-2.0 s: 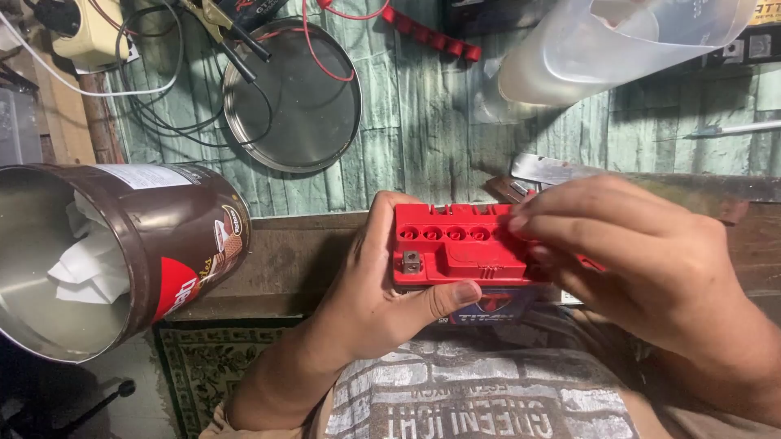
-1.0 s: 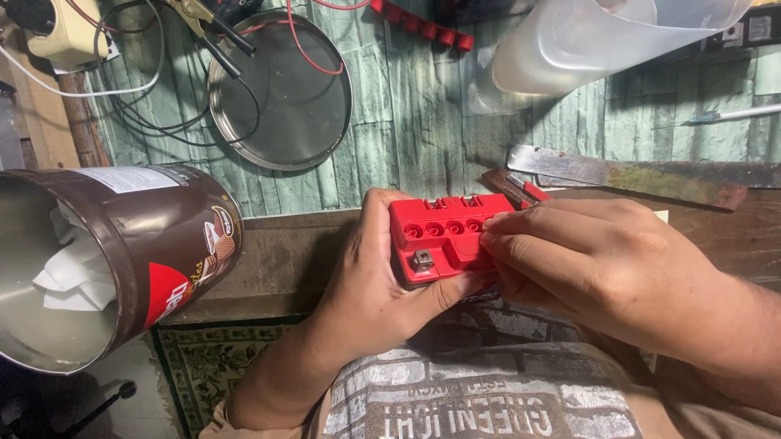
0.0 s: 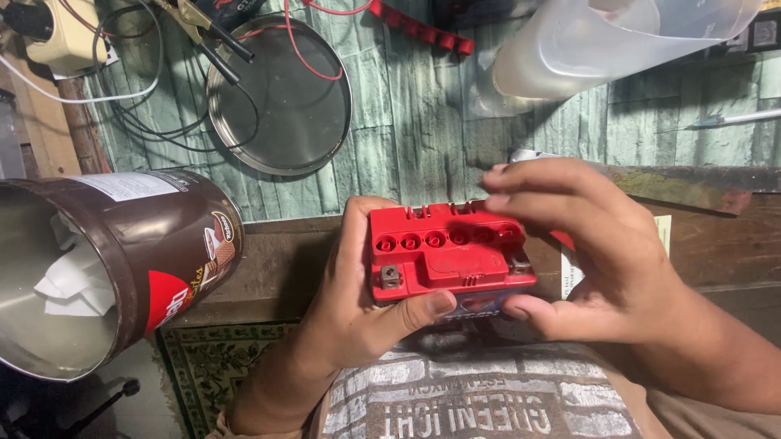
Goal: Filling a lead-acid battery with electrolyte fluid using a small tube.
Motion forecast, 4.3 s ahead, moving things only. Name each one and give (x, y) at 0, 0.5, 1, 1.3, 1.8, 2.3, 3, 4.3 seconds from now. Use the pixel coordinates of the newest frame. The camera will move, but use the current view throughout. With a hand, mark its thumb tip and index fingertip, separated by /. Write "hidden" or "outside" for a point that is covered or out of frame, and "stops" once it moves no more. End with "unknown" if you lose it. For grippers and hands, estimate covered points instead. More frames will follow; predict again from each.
red-topped lead-acid battery: (449, 256) (466, 277) (474, 296) (474, 297) (454, 263) (449, 247) (442, 239) (445, 240)
stained flat metal blade with reddish end: (637, 182) (637, 182) (637, 182) (637, 182) (637, 182) (637, 182) (613, 175) (653, 223)
left hand: (450, 301)/(406, 227) (455, 338)/(417, 244) (462, 368)/(415, 252) (461, 366)/(412, 249) (441, 314)/(415, 221) (447, 289)/(409, 215) (467, 284)/(394, 219) (426, 259)/(458, 145)
right hand: (508, 305)/(499, 205) (510, 340)/(497, 289) (520, 359)/(512, 305) (517, 355)/(511, 303) (480, 310)/(499, 210) (468, 281)/(482, 190) (623, 196)/(626, 153) (585, 273)/(569, 191)

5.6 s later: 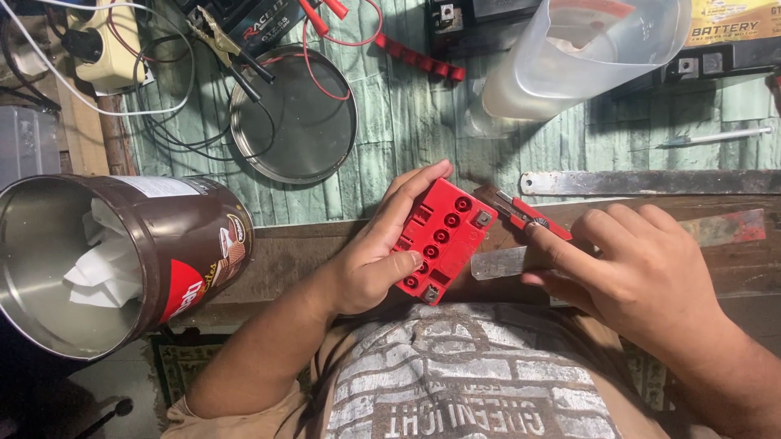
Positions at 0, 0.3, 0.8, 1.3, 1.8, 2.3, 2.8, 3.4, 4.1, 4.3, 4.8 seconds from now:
stained flat metal blade with reddish end: (619, 245) (618, 244) (622, 244) (617, 237) (478, 265) (472, 264) (474, 266) (474, 267) (472, 268) (473, 270) (476, 274)
left hand: (414, 259)/(444, 165) (416, 257)/(444, 166) (417, 257)/(445, 168) (419, 262)/(450, 165) (447, 256)/(457, 167) stops
right hand: (523, 271)/(538, 234) (524, 272)/(538, 233) (521, 269)/(534, 230) (489, 283)/(527, 244) (478, 274)/(492, 299) (478, 273)/(515, 270) (481, 276)/(509, 283) (473, 264)/(496, 307) (470, 265)/(508, 300) (473, 264)/(492, 307) (476, 265)/(499, 308)

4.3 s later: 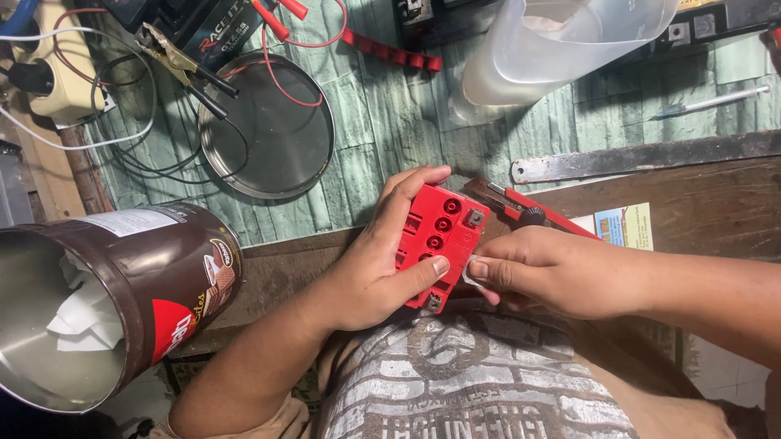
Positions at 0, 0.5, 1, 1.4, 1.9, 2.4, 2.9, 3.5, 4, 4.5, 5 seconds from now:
red-topped lead-acid battery: (439, 245) (439, 246) (438, 247) (439, 246) (439, 245) (439, 243) (462, 236) (458, 244) (442, 241) (453, 237) (442, 240)
stained flat metal blade with reddish end: (471, 273) (477, 277) (476, 269) (476, 267) (477, 263) (477, 260) (660, 163) (663, 153) (664, 153) (632, 151) (632, 151)
left hand: (443, 261)/(445, 174) (445, 260)/(443, 172) (439, 265)/(439, 170) (438, 268)/(444, 175) (439, 265)/(442, 173) (437, 260)/(443, 168) (492, 256)/(482, 247) (468, 270)/(474, 263) (464, 259)/(465, 267) (469, 280)/(476, 263) (467, 285)/(473, 267)
right hand: (471, 266)/(495, 307) (474, 266)/(503, 307) (475, 268)/(485, 288) (472, 286)/(481, 282) (485, 279)/(502, 269) (480, 275)/(508, 274) (570, 170)/(566, 168) (555, 175)/(555, 161) (566, 174)/(566, 148) (718, 113)/(703, 107) (632, 155)/(615, 148)

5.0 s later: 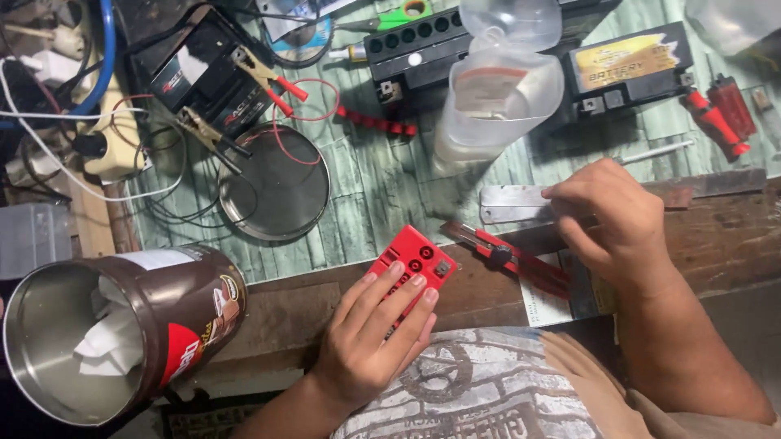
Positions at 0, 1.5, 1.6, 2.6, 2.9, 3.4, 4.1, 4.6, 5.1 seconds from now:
red-topped lead-acid battery: (409, 274) (377, 274) (379, 270) (385, 275) (388, 275) (384, 281) (389, 286) (399, 284) (410, 284)
left hand: (432, 314)/(433, 296) (396, 315)/(335, 244) (393, 312)/(332, 238) (407, 308)/(342, 250) (413, 310)/(348, 256) (405, 324)/(339, 253) (416, 331)/(332, 255) (393, 306)/(364, 270) (416, 343)/(387, 295)
right hand: (566, 203)/(551, 197) (422, 297)/(414, 241) (422, 289)/(417, 227) (405, 283)/(407, 221) (410, 283)/(409, 223) (411, 313)/(409, 230) (395, 360)/(421, 234) (388, 364)/(419, 233) (412, 358)/(442, 243)

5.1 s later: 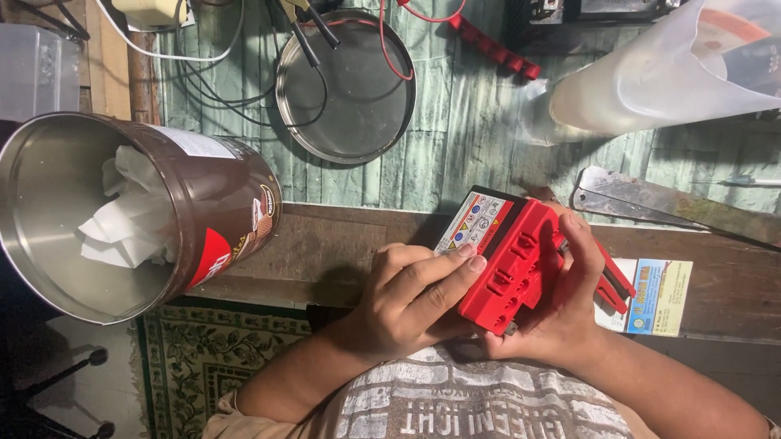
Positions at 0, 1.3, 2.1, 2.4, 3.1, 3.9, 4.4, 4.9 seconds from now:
red-topped lead-acid battery: (503, 259) (488, 256) (469, 227) (474, 219) (476, 220) (522, 223) (529, 219) (529, 219)
thin syringe with needle: (757, 183) (757, 183) (757, 183) (757, 183) outside outside outside outside
left hand: (490, 324)/(475, 264) (448, 241)/(469, 179) (460, 278)/(425, 189) (461, 264)/(427, 156) (466, 265)/(440, 159) (510, 299)/(474, 140) outside outside
right hand: (478, 338)/(568, 223) (457, 322)/(557, 208) (551, 292)/(546, 231) (640, 268)/(634, 247) outside outside outside outside

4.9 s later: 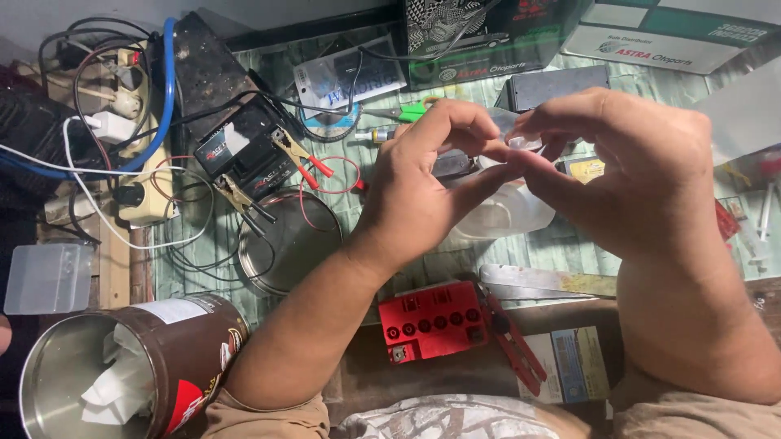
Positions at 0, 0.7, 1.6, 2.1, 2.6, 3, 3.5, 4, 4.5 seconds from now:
thin syringe with needle: (519, 145) (501, 157) (501, 156) (504, 162) (504, 163) (505, 162) stops
left hand: (524, 170)/(497, 139) (508, 172)/(487, 133) (509, 173)/(488, 147) (512, 176)/(486, 151) (509, 177)/(488, 153) (510, 177)/(485, 157) stops
right hand: (494, 153)/(531, 132) (506, 156)/(521, 153) (505, 154)/(526, 151) (509, 153)/(525, 152) (512, 154)/(522, 158) (515, 149)/(526, 159) (519, 149)/(528, 158) stops

